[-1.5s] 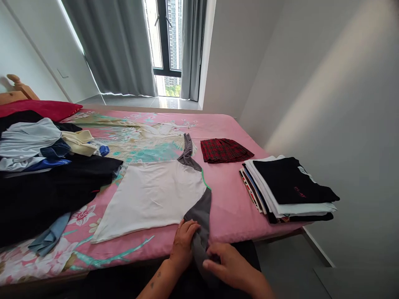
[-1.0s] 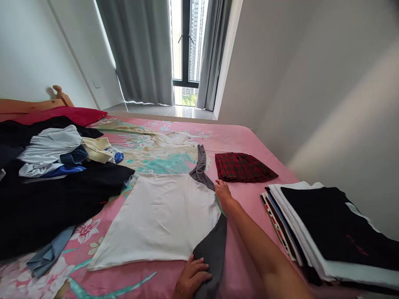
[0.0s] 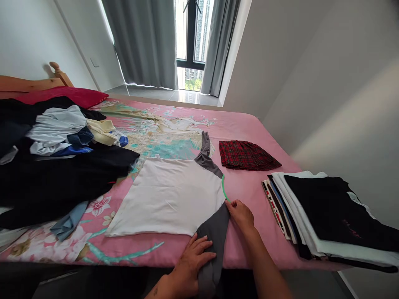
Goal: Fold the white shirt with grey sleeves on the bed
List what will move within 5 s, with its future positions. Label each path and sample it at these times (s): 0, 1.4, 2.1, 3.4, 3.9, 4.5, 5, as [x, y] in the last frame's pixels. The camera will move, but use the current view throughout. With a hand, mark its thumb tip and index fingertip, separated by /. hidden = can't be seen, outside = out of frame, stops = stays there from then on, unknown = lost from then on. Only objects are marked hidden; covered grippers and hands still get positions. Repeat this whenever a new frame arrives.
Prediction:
white shirt with grey sleeves: [176, 196] [174, 197] [183, 212] [183, 215] [183, 213] [183, 219] [183, 219]
left hand: [205, 279]/[217, 256] [111, 238]/[115, 230] [110, 266]/[116, 252] outside/[213, 290] outside outside [179, 292]/[186, 274]
right hand: [228, 201]/[232, 207] [231, 204]/[231, 204] [249, 245]/[248, 245] outside outside outside/[233, 290] outside/[239, 280]

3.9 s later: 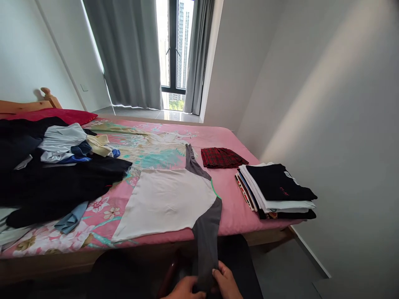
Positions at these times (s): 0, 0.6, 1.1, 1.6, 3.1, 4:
white shirt with grey sleeves: [173, 202] [173, 203] [174, 200] [175, 201] [172, 190] [174, 193]
left hand: [204, 296]/[205, 286] [196, 262]/[198, 259] [173, 248]/[177, 237] [118, 248]/[123, 237] [131, 210]/[123, 216] [130, 207]/[130, 199]
right hand: [212, 271]/[207, 267] [215, 256]/[215, 251] [216, 250]/[217, 238] [214, 254]/[216, 242] [213, 201]/[217, 204] [213, 206]/[217, 207]

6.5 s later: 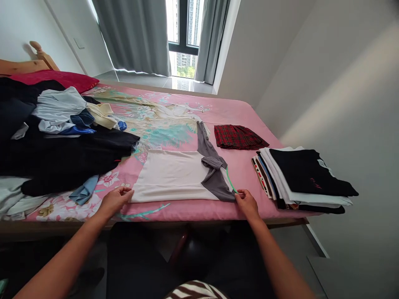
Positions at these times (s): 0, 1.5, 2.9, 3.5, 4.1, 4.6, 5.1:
white shirt with grey sleeves: [182, 175] [183, 174] [182, 174] [193, 173] [191, 172] stops
right hand: [237, 194]/[238, 193] [199, 197]/[197, 189] [209, 193]/[204, 183] [209, 192]/[204, 183] [205, 193]/[201, 181] stops

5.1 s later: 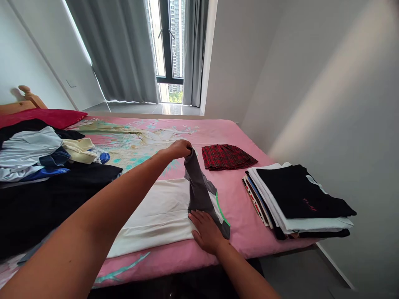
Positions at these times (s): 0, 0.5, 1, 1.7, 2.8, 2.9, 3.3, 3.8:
left hand: [188, 153]/[192, 152] [133, 223]/[148, 217] [128, 236]/[127, 239] [132, 215]/[131, 207] [121, 228]/[123, 219] [122, 228]/[123, 219] [117, 236]/[124, 225] [141, 240]/[142, 223]
right hand: [193, 232]/[189, 215] [194, 233]/[191, 220] [195, 235]/[195, 230] [193, 233]/[195, 226] [206, 248]/[197, 237] [207, 242]/[199, 233] [207, 236]/[200, 230] [180, 235]/[181, 219]

